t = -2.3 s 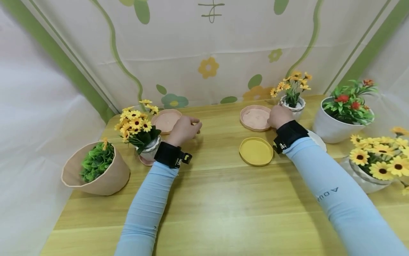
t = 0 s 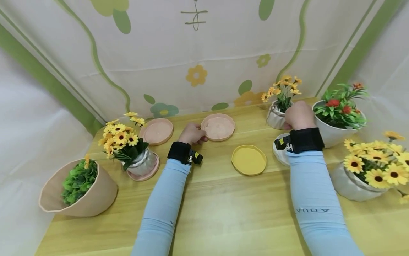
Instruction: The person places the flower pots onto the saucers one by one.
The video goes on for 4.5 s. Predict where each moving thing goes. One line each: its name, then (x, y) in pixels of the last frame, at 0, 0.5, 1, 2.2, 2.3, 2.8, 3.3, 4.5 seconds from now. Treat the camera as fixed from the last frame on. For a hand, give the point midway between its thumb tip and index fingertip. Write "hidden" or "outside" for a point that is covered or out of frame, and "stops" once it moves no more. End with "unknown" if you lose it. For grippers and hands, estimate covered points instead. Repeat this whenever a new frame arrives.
small white pot with yellow daisies: (279, 114) (278, 114) hidden (247, 114) (242, 114) (220, 119) (221, 122) (222, 122)

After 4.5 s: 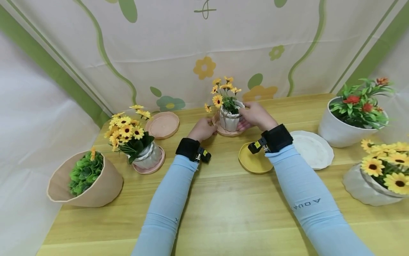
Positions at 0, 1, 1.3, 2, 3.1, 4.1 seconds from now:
white saucer: (311, 149) (311, 149) (311, 149) (326, 178) (320, 165) (286, 129)
left hand: (217, 122) (217, 123) (218, 125) (208, 126) (216, 136) (220, 142)
right hand: (241, 107) (253, 103) (275, 110) (299, 157) (297, 146) (280, 129)

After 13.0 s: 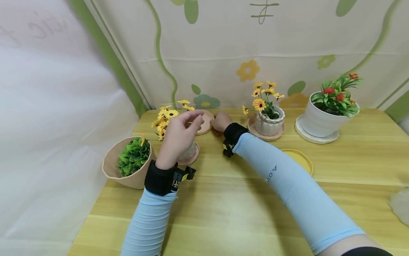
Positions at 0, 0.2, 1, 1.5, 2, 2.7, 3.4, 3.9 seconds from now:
plain pink saucer: hidden (205, 122) (221, 126) stops
beige pot with green plant: (129, 163) (129, 163) (129, 163) (129, 163) (129, 163) (139, 164) (125, 95) (189, 62)

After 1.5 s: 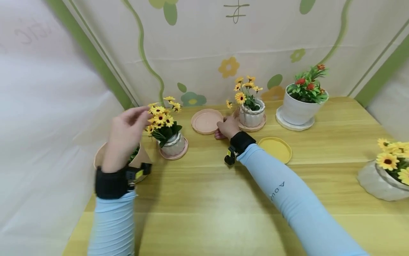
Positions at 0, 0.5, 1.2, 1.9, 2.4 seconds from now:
beige pot with green plant: (131, 160) (131, 160) (128, 159) (109, 93) (167, 61)
left hand: (148, 110) (87, 141) (96, 159) (73, 94) (134, 58)

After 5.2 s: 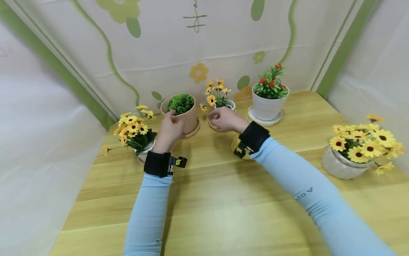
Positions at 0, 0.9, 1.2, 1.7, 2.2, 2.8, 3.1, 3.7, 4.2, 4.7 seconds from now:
yellow saucer: (240, 147) (248, 146) (249, 146) (253, 139) stops
left hand: (176, 113) (231, 143) (234, 144) (239, 138) stops
right hand: (210, 119) (262, 141) (262, 142) (265, 135) (275, 121) outside unknown

